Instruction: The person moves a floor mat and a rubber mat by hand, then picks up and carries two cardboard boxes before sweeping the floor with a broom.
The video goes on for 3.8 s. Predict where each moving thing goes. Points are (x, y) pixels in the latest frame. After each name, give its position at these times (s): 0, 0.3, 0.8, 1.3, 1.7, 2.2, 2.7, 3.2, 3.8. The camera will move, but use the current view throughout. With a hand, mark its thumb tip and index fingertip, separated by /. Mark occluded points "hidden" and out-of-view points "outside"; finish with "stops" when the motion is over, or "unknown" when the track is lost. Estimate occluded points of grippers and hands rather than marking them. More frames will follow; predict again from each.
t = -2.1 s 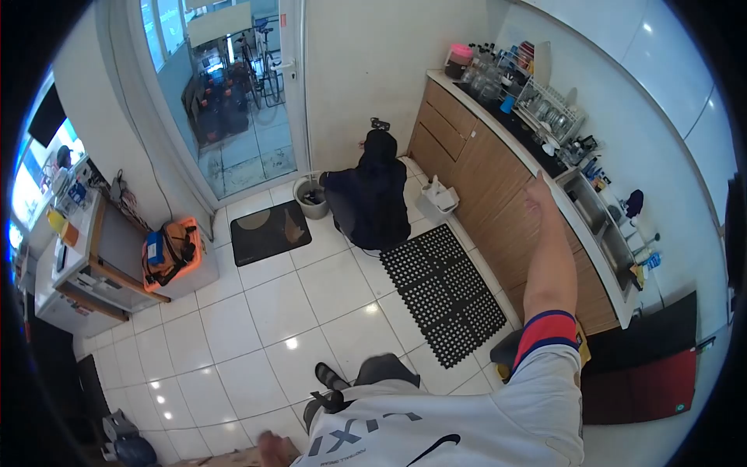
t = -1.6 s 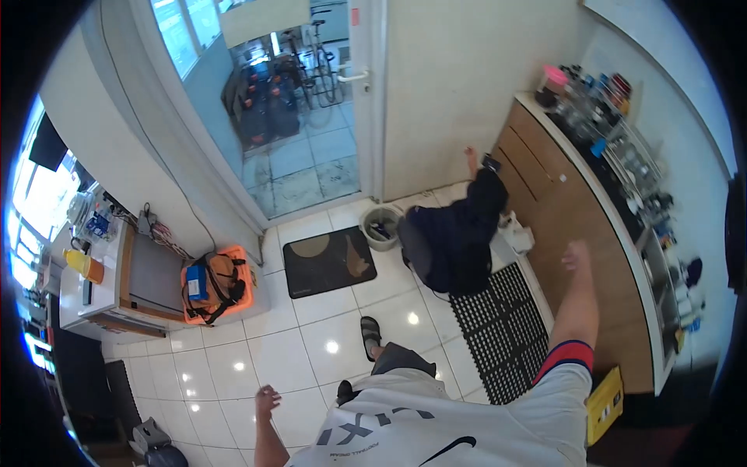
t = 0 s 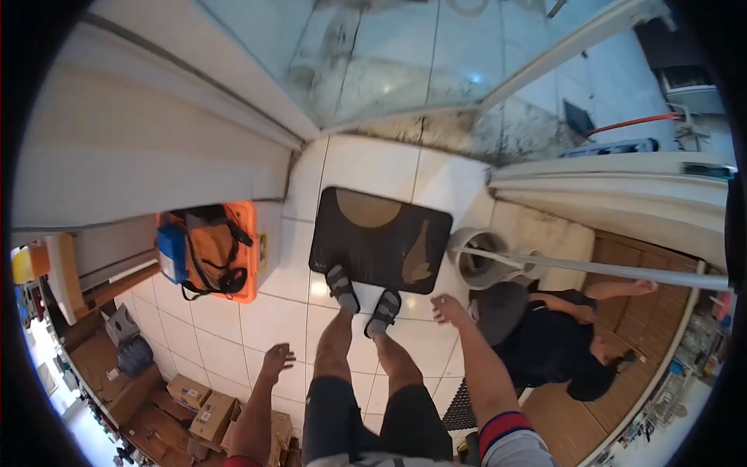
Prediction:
left hand: (286, 346)/(289, 344) (318, 278)/(318, 279) (315, 262)/(311, 258) (290, 432)/(293, 434) (250, 455)/(254, 453) (166, 424)/(169, 423) (142, 396)/(145, 395) (89, 353)/(90, 351) (97, 301)/(102, 300)
right hand: (437, 297)/(438, 297) (429, 297)/(429, 299) (425, 278)/(426, 279) (340, 340)/(341, 337) (195, 365)/(200, 359) (138, 324)/(142, 325) (67, 312)/(70, 309) (70, 282)/(73, 281) (95, 258)/(98, 257)

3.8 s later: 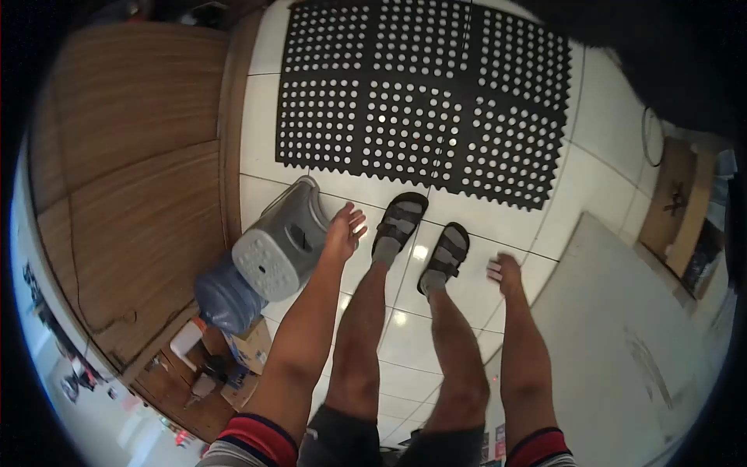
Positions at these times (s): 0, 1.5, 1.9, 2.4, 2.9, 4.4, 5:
black perforated rubber mat: (420, 96) (510, 369) (472, 393) (434, 419) outside outside outside
left hand: (350, 207)/(354, 208) (524, 352)/(490, 332) (550, 436)/(535, 439) outside outside outside outside
right hand: (502, 254)/(498, 255) outside outside outside outside outside outside

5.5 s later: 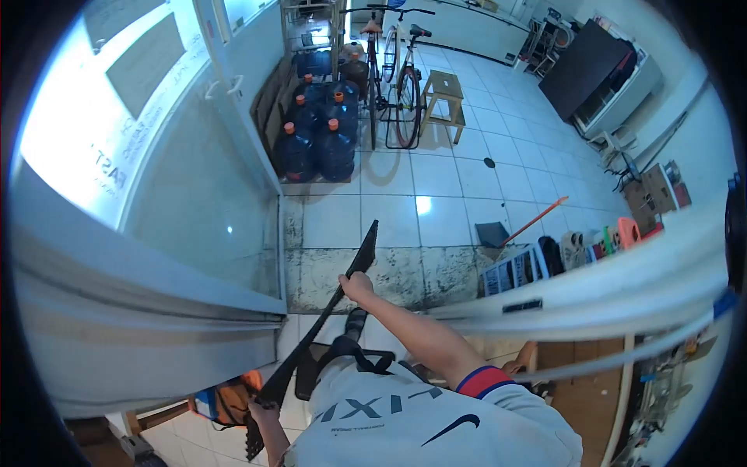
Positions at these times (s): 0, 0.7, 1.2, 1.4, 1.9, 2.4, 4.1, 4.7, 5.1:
black perforated rubber mat: (320, 322) (435, 137) (465, 65) (465, 44) (454, 36) (449, 47) (457, 87) (457, 87) hidden
glass door with white frame: (169, 152) (169, 152) (169, 152) (169, 152) (169, 152) (169, 152) (169, 152) (169, 152) (164, 166)
left hand: (253, 396)/(255, 400) (362, 178)/(370, 179) (445, 76)/(448, 79) (458, 51)/(459, 54) (464, 25)/(464, 27) (457, 37)/(460, 39) (540, 177)/(541, 179) (512, 197)/(516, 200) (515, 194)/(519, 201)
right hand: (342, 276)/(352, 288) (451, 97)/(456, 107) (475, 32)/(476, 37) (472, 15)/(473, 18) (453, 1)/(455, 3) (442, 17)/(446, 18) (471, 55)/(473, 55) (409, 108)/(406, 107) (265, 96)/(252, 86)

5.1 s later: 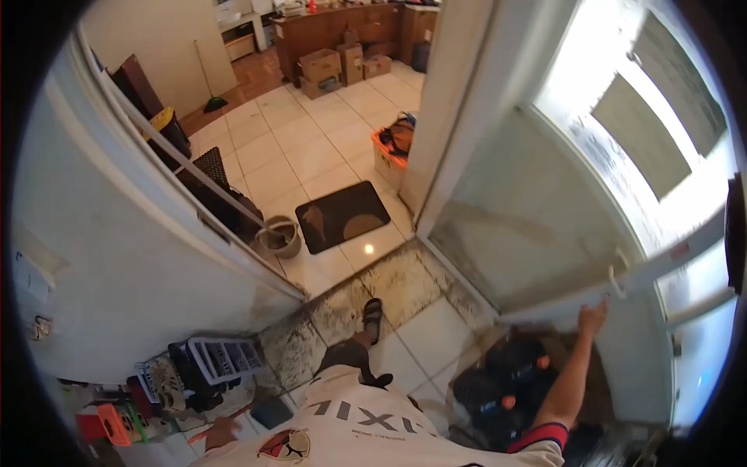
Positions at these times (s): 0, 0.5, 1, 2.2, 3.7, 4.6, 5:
black perforated rubber mat: (210, 170) (210, 170) (210, 170) (210, 170) (201, 178) (176, 132) (185, 112)
glass door with white frame: (572, 175) (429, 247) stops
left hand: (250, 411)/(242, 409) (269, 318)/(261, 326) (334, 264)/(331, 284) (239, 135)/(241, 141) (219, 186)/(221, 185) (162, 154)/(164, 154) (156, 142)/(158, 142)
right hand: (586, 308)/(603, 297) (564, 255)/(568, 260) (388, 136)/(390, 138) (312, 77)/(315, 81) (210, 152)/(211, 152) (184, 113)/(186, 114) (195, 94)/(196, 96)

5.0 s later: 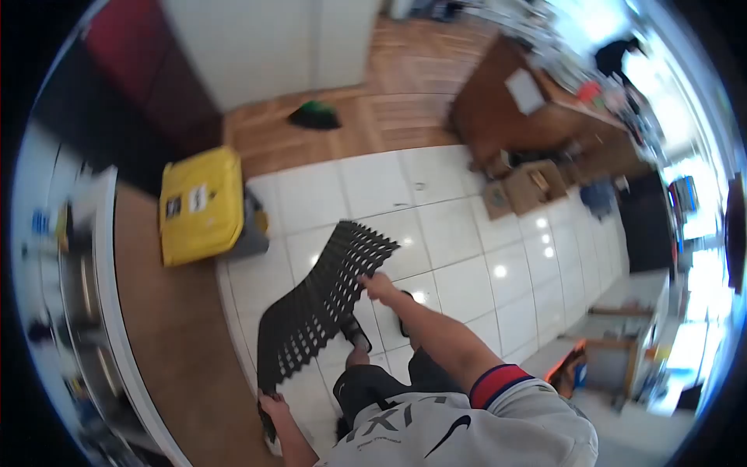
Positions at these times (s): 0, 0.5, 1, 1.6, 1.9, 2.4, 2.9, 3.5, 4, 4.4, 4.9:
black perforated rubber mat: (317, 306) (439, 344) (519, 387) (543, 429) (538, 456) outside (542, 449) (552, 440) (537, 457) outside outside
left hand: (256, 389)/(263, 390) (321, 338)/(325, 350) (503, 342)/(501, 350) (568, 396)/(567, 400) (571, 427)/(570, 430) (567, 452)/(567, 454) (571, 445)/(569, 448) (577, 448)/(575, 450) (573, 457)/(571, 459) outside outside
right hand: (357, 276)/(364, 287) (503, 334)/(497, 343) (544, 415)/(540, 417) outside outside outside outside (552, 458)/(546, 460) outside outside outside

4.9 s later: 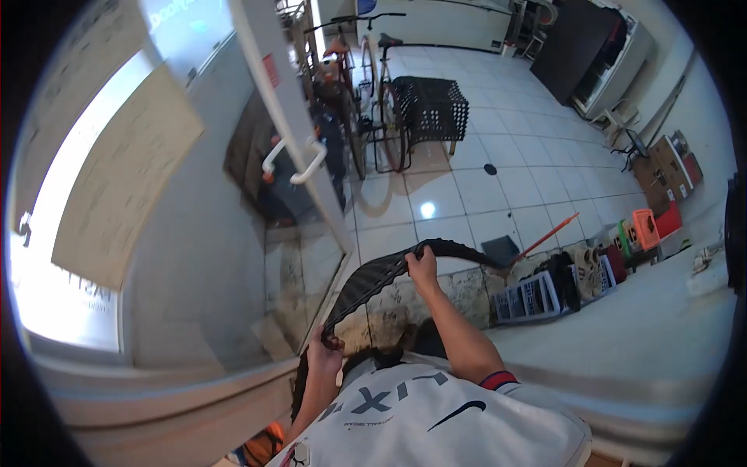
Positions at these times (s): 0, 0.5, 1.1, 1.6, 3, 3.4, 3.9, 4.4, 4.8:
black perforated rubber mat: (376, 274) (439, 167) (445, 66) (421, 61) (418, 101) (418, 101) hidden hidden hidden
glass door with white frame: (193, 210) (193, 210) (193, 210) (193, 210) (193, 210) (193, 210) (172, 250) (161, 270) (161, 270)
left hand: (321, 327)/(325, 333) (417, 147)/(421, 151) (447, 34)/(449, 37) (452, 27)/(453, 29) (554, 188)/(556, 187) (531, 215)/(533, 216) (496, 257)/(496, 256) (455, 339)/(456, 336) (439, 295)/(438, 288)
right hand: (410, 254)/(415, 254) (475, 109)/(478, 109) (465, 16)/(465, 16) (450, 18)/(449, 17) (462, 99)/(460, 101) (381, 123)/(379, 123) (226, 170)/(210, 163) (292, 277)/(283, 281) (325, 383)/(325, 379)

